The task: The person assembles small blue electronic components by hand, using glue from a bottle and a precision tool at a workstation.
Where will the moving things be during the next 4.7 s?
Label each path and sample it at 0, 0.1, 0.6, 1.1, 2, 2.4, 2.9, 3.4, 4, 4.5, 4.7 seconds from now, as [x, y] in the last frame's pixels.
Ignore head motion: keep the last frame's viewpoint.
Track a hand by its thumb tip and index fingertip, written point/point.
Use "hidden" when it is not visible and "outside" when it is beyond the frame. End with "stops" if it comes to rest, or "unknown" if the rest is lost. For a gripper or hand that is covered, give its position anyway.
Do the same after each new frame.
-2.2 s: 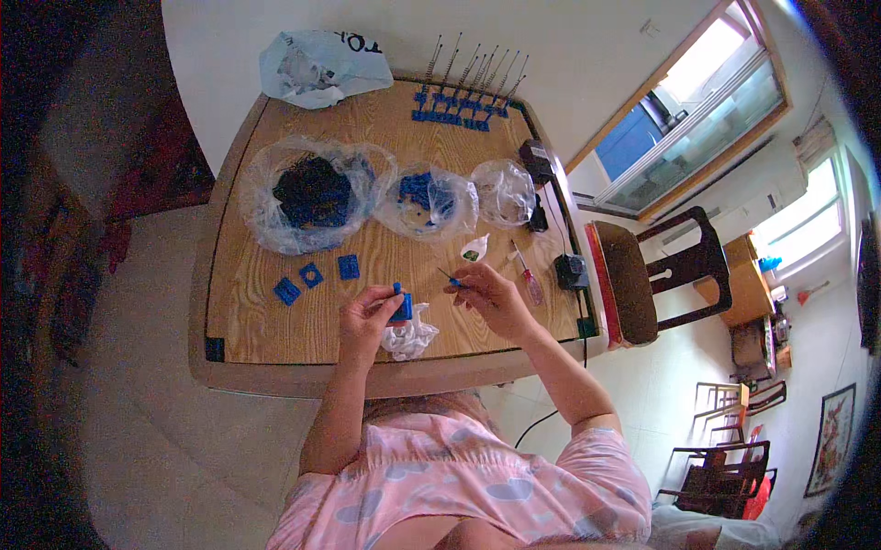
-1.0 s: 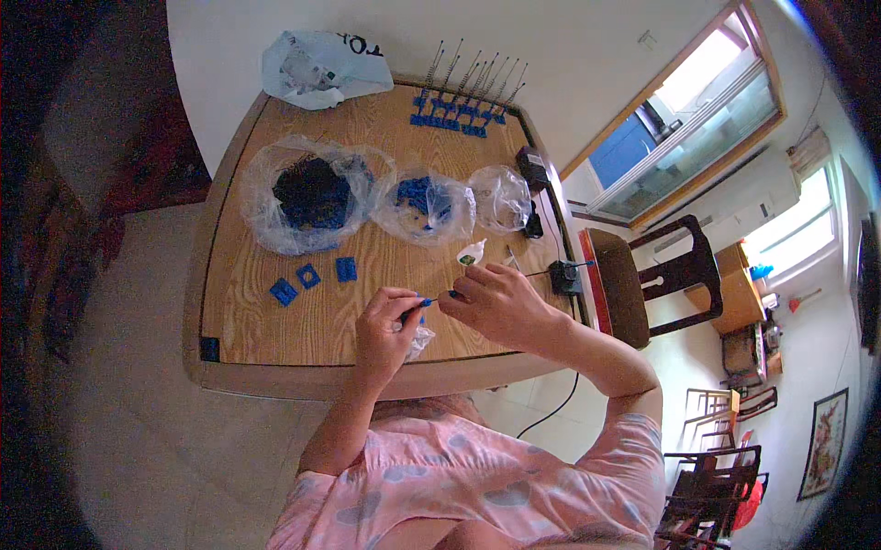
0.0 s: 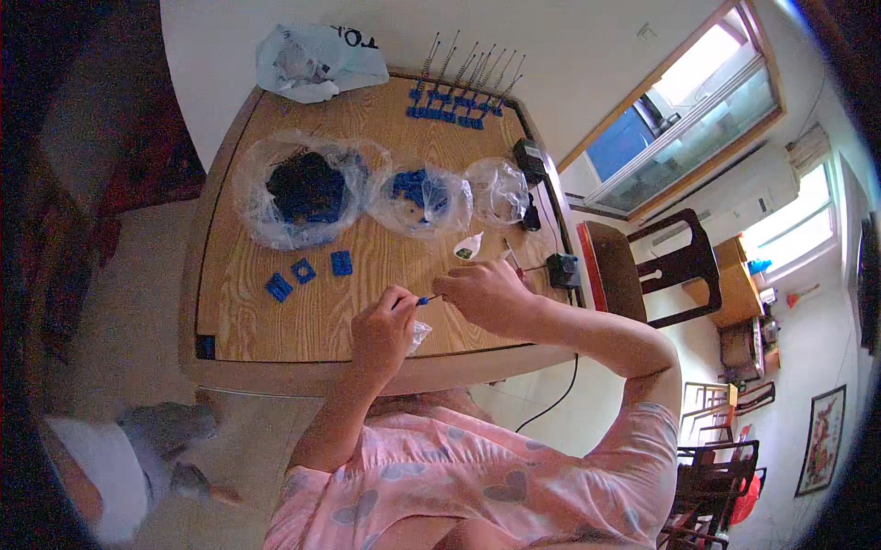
blue plastic base with stem: [417, 302] [417, 301] [417, 300] [407, 299] [411, 308] [416, 301] [420, 297] [421, 300] [393, 301] stops
coiled wire antenna with blue ends: [504, 275] [501, 271] [506, 270] [523, 266] [512, 273] [514, 278] [511, 281] [510, 278] [503, 287] [492, 306] [493, 305]
left hand: [417, 309]/[414, 304] [416, 308]/[412, 302] [417, 304]/[412, 299] [411, 303]/[407, 298] [419, 305]/[415, 299] [417, 307]/[413, 298] [418, 305]/[415, 297] [421, 307]/[418, 299] [397, 300]/[394, 289] stops
right hand: [454, 303]/[448, 289] [452, 301]/[446, 287] [450, 306]/[441, 293] [465, 299]/[450, 283] [453, 313]/[446, 302] [452, 310]/[446, 298] [451, 310]/[445, 299] [452, 314]/[446, 303] [459, 298]/[457, 286] [429, 310]/[433, 301] [430, 308]/[434, 300]

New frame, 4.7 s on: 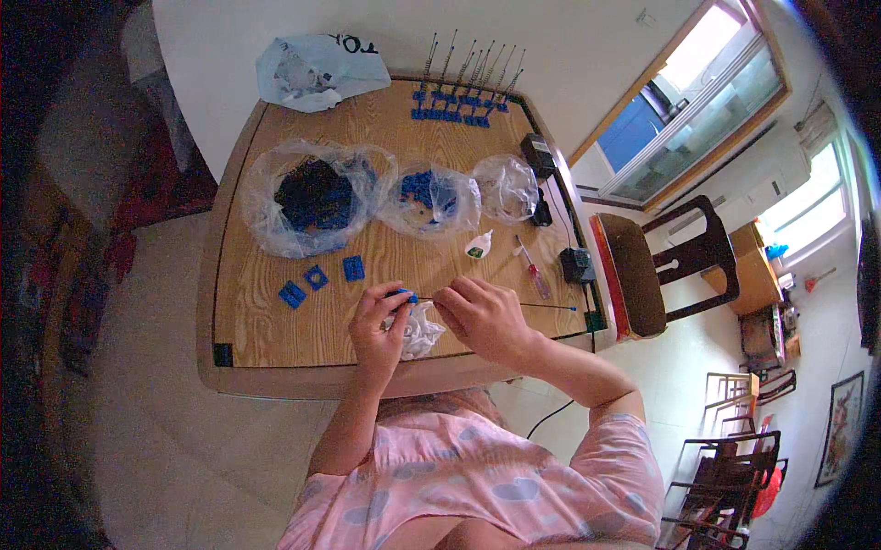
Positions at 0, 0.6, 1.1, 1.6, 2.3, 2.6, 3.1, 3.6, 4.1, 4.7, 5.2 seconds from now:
blue plastic base with stem: [405, 297] [408, 300] [409, 300] [410, 301] [410, 300] [410, 301] [411, 300] [411, 303] [421, 304] [424, 310] [429, 306]
coiled wire antenna with blue ends: [502, 304] [505, 300] [506, 298] [505, 297] [505, 296] [505, 297] [507, 296] [511, 289] [507, 276] stops
left hand: [408, 304]/[407, 294] [412, 306]/[411, 296] [412, 307]/[411, 297] [412, 307]/[411, 298] [413, 308]/[412, 298] [412, 307]/[411, 298] [414, 309]/[412, 298] [419, 309]/[415, 300] [422, 312]/[423, 306] stops
right hand: [440, 309]/[444, 301] [446, 315]/[439, 301] [446, 312]/[438, 298] [446, 313]/[440, 300] [448, 312]/[440, 295] [447, 314]/[439, 298] [451, 314]/[441, 296] [449, 316]/[443, 305] [447, 307]/[449, 301] [461, 304]/[450, 291] [460, 307]/[453, 297]

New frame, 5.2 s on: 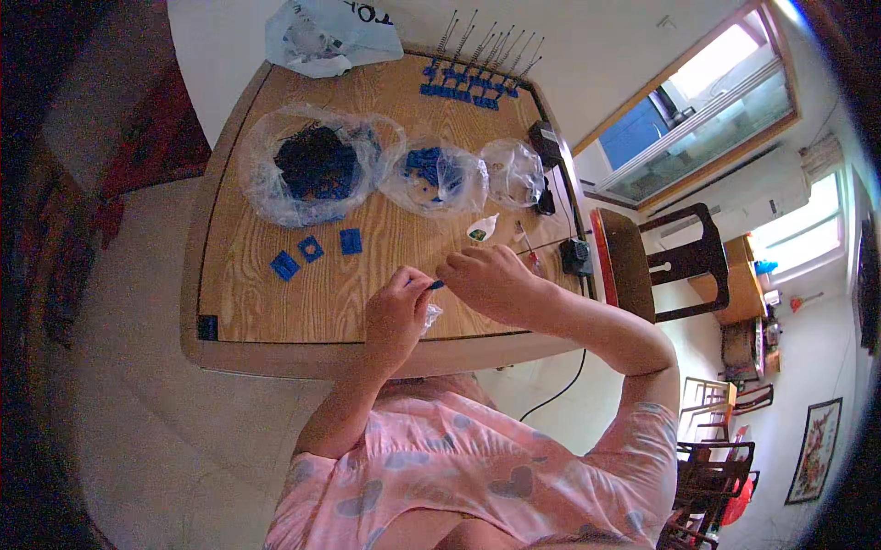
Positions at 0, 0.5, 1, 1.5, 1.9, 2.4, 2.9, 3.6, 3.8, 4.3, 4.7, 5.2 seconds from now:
blue plastic base with stem: [429, 286] [426, 305] [418, 317] [417, 315] [409, 320] [358, 348] [366, 336] [361, 328] [379, 318] [410, 261] [419, 253] [406, 256]
coiled wire antenna with blue ends: [512, 256] [509, 296] [491, 307] [491, 309] [484, 315] [447, 321] [451, 327] [464, 325] [442, 305] [457, 286] [443, 252] [449, 280]
left hand: [430, 292]/[428, 286] [421, 313]/[420, 300] [408, 322]/[408, 316] [406, 318]/[407, 312] [396, 324]/[401, 314] [375, 342]/[371, 337] [371, 345]/[367, 336] [368, 335]/[368, 327] [381, 313]/[380, 309] [436, 256]/[431, 251] [442, 245]/[435, 245] [425, 246]/[421, 241]
right hand: [463, 289]/[456, 279] [451, 309]/[452, 301] [438, 321]/[436, 314] [437, 321]/[436, 314] [430, 326]/[429, 318] [404, 338]/[399, 336] [403, 340]/[397, 329] [423, 330]/[415, 319] [439, 309]/[432, 307] [450, 266]/[456, 258] [442, 254]/[441, 251] [448, 250]/[437, 251]

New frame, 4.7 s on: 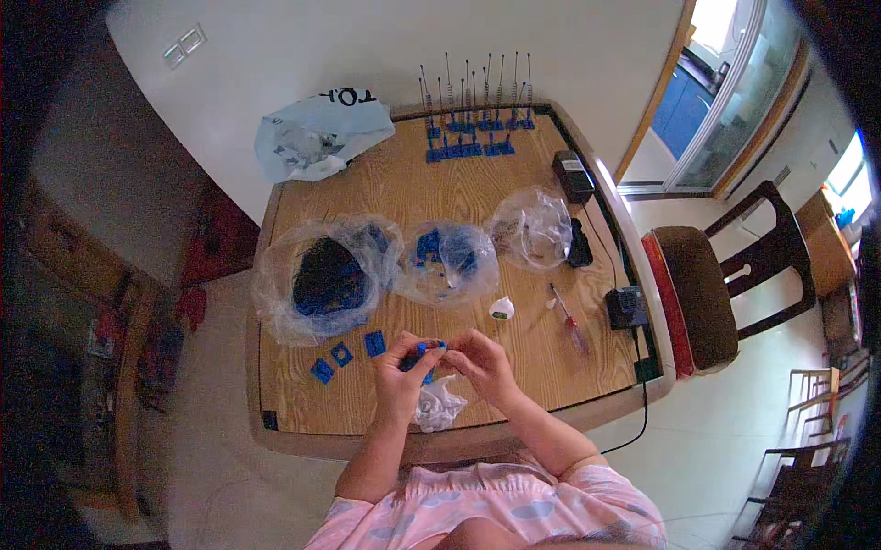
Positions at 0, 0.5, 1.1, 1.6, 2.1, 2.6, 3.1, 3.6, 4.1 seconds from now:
blue plastic base with stem: [418, 360] [408, 363] [399, 395] [385, 405] [385, 404] [336, 382] [323, 259] [309, 252] [291, 308]
coiled wire antenna with blue ends: [452, 349] [459, 377] [449, 421] [438, 430] [434, 428] [495, 371] [504, 360] stops
left hand: [441, 349]/[435, 348] [426, 351]/[422, 345] [417, 388]/[414, 385] [411, 399]/[407, 398] [411, 397]/[404, 395] [358, 372]/[354, 376] [333, 257]/[323, 254] [317, 247]/[305, 245] [303, 286]/[299, 290]
right hand: [449, 353]/[450, 348] [454, 348]/[445, 349] [436, 383]/[424, 396] [422, 397]/[418, 403] [419, 397]/[416, 406] [464, 363]/[465, 353] [481, 352]/[482, 346] [482, 350]/[481, 346] [484, 336]/[482, 344]

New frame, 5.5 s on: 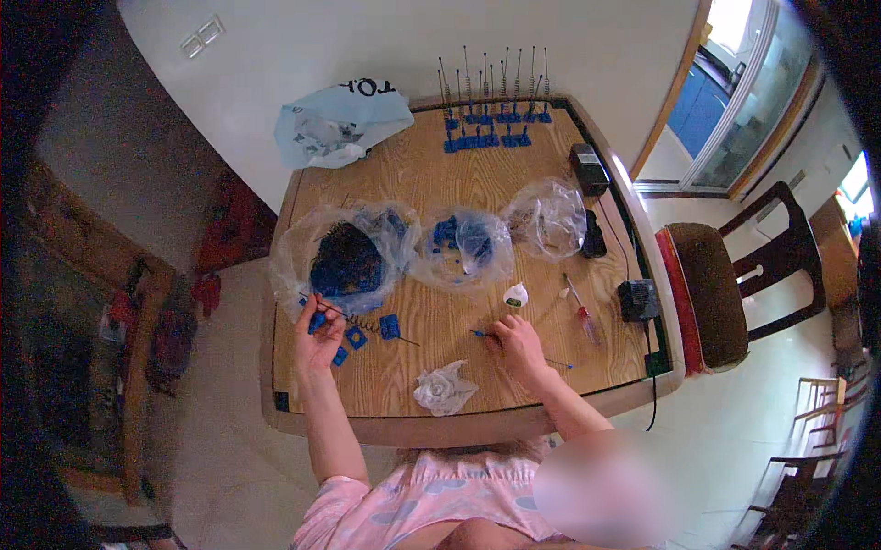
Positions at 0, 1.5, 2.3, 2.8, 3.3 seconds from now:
blue plastic base with stem: [317, 319] [433, 349] [435, 352] [442, 354] [397, 367]
coiled wire antenna with blue ends: [520, 348] [488, 338] [488, 338] [488, 338] hidden
bare black coiled wire: [361, 323] [531, 364] [522, 363] [544, 344] [390, 271]
left hand: [307, 296]/[314, 294] [448, 355]/[451, 334] [448, 360]/[453, 336] [444, 360]/[446, 344] [405, 367]/[401, 352]
right hand: [487, 340]/[493, 331] [485, 365]/[489, 353] [482, 364]/[483, 353] [505, 349]/[512, 334] [403, 275]/[398, 262]

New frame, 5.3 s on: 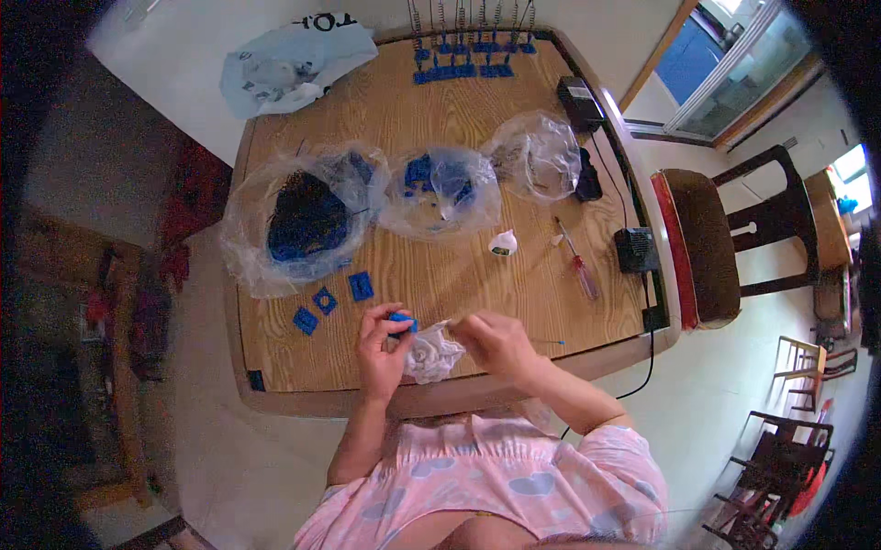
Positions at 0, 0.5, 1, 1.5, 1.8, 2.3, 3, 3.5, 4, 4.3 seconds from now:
blue plastic base with stem: [401, 324] [402, 322] [404, 328] [402, 327] [397, 331] [381, 335] [357, 342] [385, 355] stops
coiled wire antenna with blue ends: [504, 338] [499, 340] [499, 333] [495, 333] [487, 339] [472, 337] [450, 312] [474, 338] [480, 345] [480, 348]
left hand: [414, 331]/[407, 324] [414, 333]/[412, 326] [411, 337]/[415, 325] [410, 336]/[410, 324] [403, 335]/[403, 328] [388, 338]/[387, 335] [364, 337]/[355, 337] [391, 350]/[392, 348] [397, 354]/[399, 351] [397, 356]/[397, 356]
right hand: [463, 328]/[465, 323] [455, 349]/[449, 338] [451, 345]/[450, 333] [449, 341]/[452, 315] [445, 344]/[450, 322] [437, 349]/[442, 329] [441, 360]/[435, 346] [432, 357]/[431, 329] [431, 358]/[437, 342] [431, 362]/[439, 350]

